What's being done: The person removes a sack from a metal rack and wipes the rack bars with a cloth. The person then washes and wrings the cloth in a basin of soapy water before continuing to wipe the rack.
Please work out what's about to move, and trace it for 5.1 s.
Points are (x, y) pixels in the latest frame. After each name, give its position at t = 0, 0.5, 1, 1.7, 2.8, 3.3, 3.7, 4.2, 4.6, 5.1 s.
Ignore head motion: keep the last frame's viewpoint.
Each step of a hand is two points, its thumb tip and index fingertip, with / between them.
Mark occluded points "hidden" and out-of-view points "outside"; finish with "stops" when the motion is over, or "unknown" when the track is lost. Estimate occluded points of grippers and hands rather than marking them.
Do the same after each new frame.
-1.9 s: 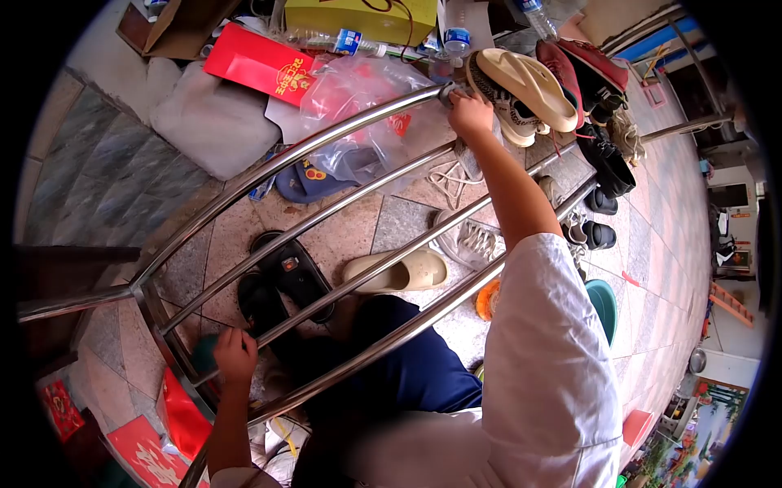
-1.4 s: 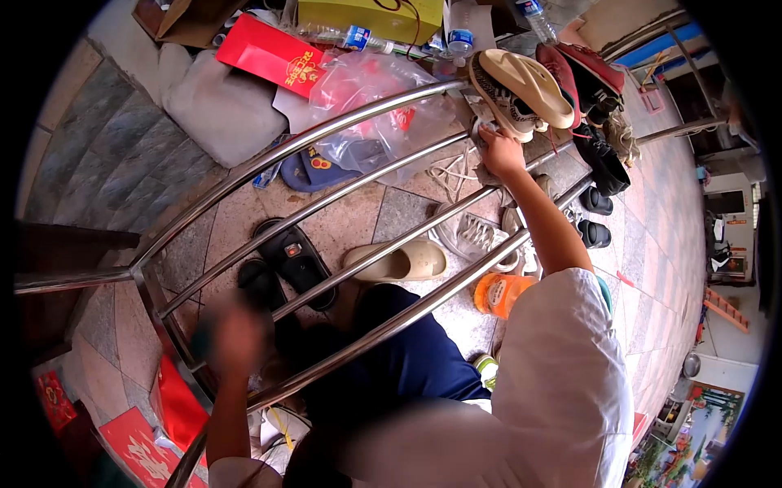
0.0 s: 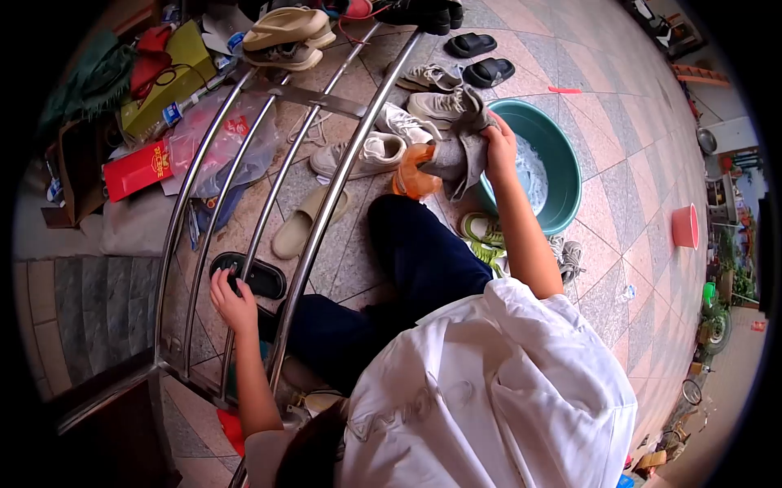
grey cleaning cloth: (462, 149) (514, 172) (511, 182) (521, 184) hidden hidden hidden (513, 194) (534, 157) (549, 174)
left hand: (238, 279)/(226, 269) (508, 182)/(508, 172) (504, 187)/(500, 182) (505, 186)/(502, 178) (510, 185)/(505, 178) (507, 183)/(501, 179) (504, 187)/(500, 182) (506, 189)/(502, 177) (551, 153)/(524, 148) (545, 173)/(548, 165)
right hand: (483, 129)/(478, 109) (498, 193)/(510, 175) (503, 190)/(508, 180) (521, 185)/(528, 169) (510, 185)/(517, 176) (511, 157)/(513, 153) (520, 187)/(522, 181) (530, 181)/(531, 180) (543, 160)/(538, 160) (558, 159)/(546, 151)

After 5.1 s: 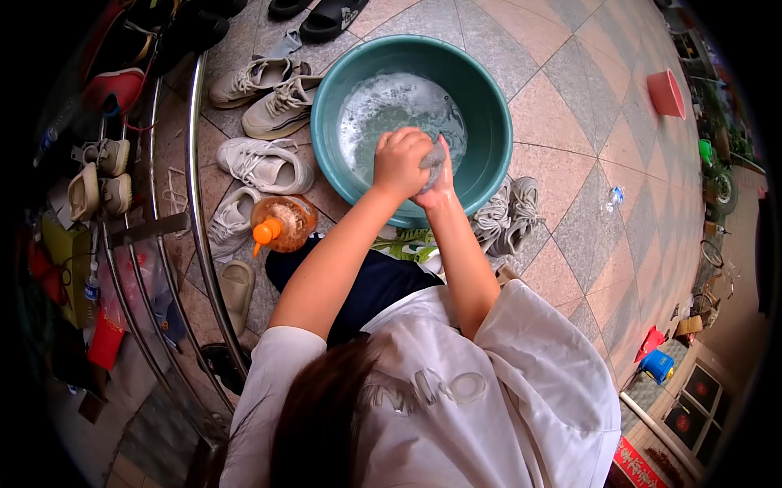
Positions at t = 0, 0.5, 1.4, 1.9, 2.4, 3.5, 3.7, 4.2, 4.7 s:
grey cleaning cloth: (431, 165) (442, 160) (414, 158) (383, 152) (369, 152) (336, 159) (348, 154) (346, 157) (315, 163)
left hand: (427, 160)/(429, 146) (436, 163)/(436, 150) (417, 153)/(403, 134) (351, 147)/(344, 145) (320, 170)/(319, 170) (304, 186)/(288, 176) (339, 173)/(317, 155) (319, 176)/(313, 165) (316, 237)/(303, 214)
right hand: (438, 136)/(413, 133) (426, 125)/(406, 119) (419, 134)/(402, 135) (416, 123)/(392, 126) (424, 119)/(400, 112) (368, 159)/(363, 152) (365, 160)/(363, 158) (361, 160)/(367, 152) (324, 186)/(320, 170)

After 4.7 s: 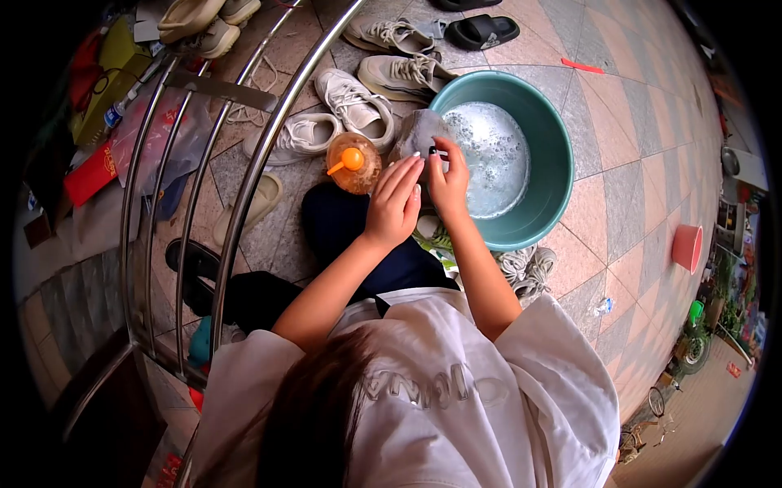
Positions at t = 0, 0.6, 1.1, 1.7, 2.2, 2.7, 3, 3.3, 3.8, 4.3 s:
left hand: (415, 188)/(421, 162) (308, 165)/(327, 147) (310, 165)/(327, 148) (210, 209)/(226, 153) (159, 282)/(136, 267) (138, 300)/(129, 297) (120, 292)/(116, 291) (125, 234)/(117, 233) (116, 249)/(127, 254) (118, 264)/(130, 278)
right hand: (431, 155)/(435, 141) (339, 146)/(341, 149) (340, 146)/(341, 147) (256, 138)/(217, 165) (154, 192)/(136, 217) (122, 281)/(111, 267) (117, 223)/(126, 210) stops

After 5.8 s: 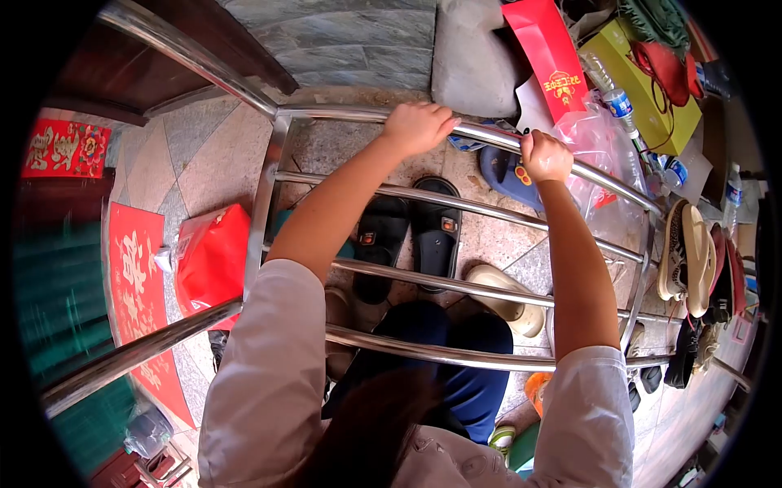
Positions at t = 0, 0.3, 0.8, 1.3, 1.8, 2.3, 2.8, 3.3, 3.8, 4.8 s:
left hand: (453, 123)/(445, 115) (327, 95)/(324, 101) (450, 111)/(432, 120) (529, 136)/(515, 137) (532, 137)/(516, 138) (532, 137)/(516, 137) (535, 136)/(516, 140) (459, 116)/(449, 117) (501, 128)/(488, 130) (391, 102)/(373, 111)
right hand: (527, 134)/(535, 145) (528, 134)/(536, 145) (489, 133)/(500, 137) (569, 188)/(581, 157) (633, 236)/(653, 226) (636, 218)/(656, 208) (641, 212)/(659, 202) (637, 221)/(655, 213) (535, 139)/(539, 146) (529, 158)/(533, 145)

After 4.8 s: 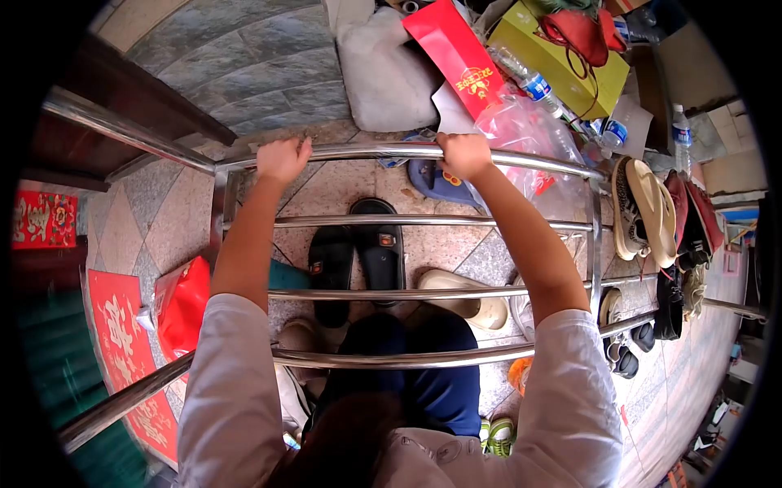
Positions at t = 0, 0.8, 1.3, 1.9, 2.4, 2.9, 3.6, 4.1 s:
left hand: (308, 140)/(296, 151) (314, 138)/(301, 148) (272, 144)/(266, 155) (236, 200)/(227, 172) (236, 214)/(229, 186) (242, 200)/(230, 172) (346, 150)/(338, 142) (254, 142)/(253, 154)
right hand: (445, 160)/(447, 147) (349, 143)/(378, 147) (399, 139)/(422, 150) stops

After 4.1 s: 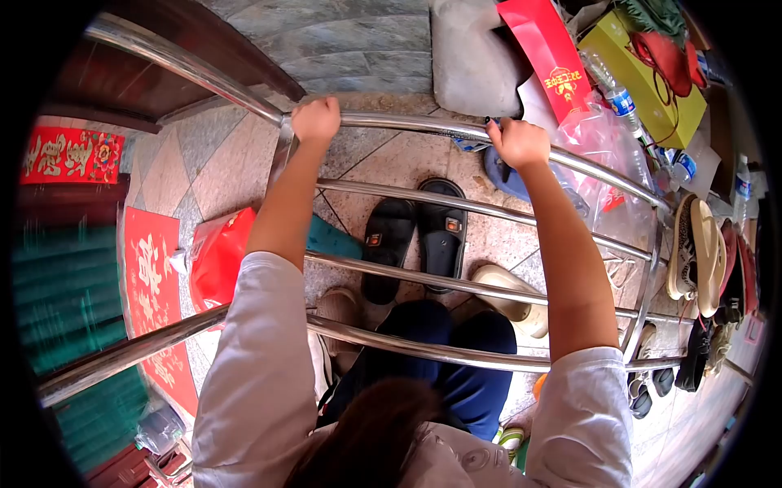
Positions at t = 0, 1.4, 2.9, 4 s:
left hand: (330, 99)/(326, 111) (446, 110)/(429, 120) (559, 142)/(536, 146) (565, 145)/(541, 145)
right hand: (489, 126)/(505, 137) (603, 160)/(622, 152) (644, 213)/(663, 201) (647, 239)/(664, 225)

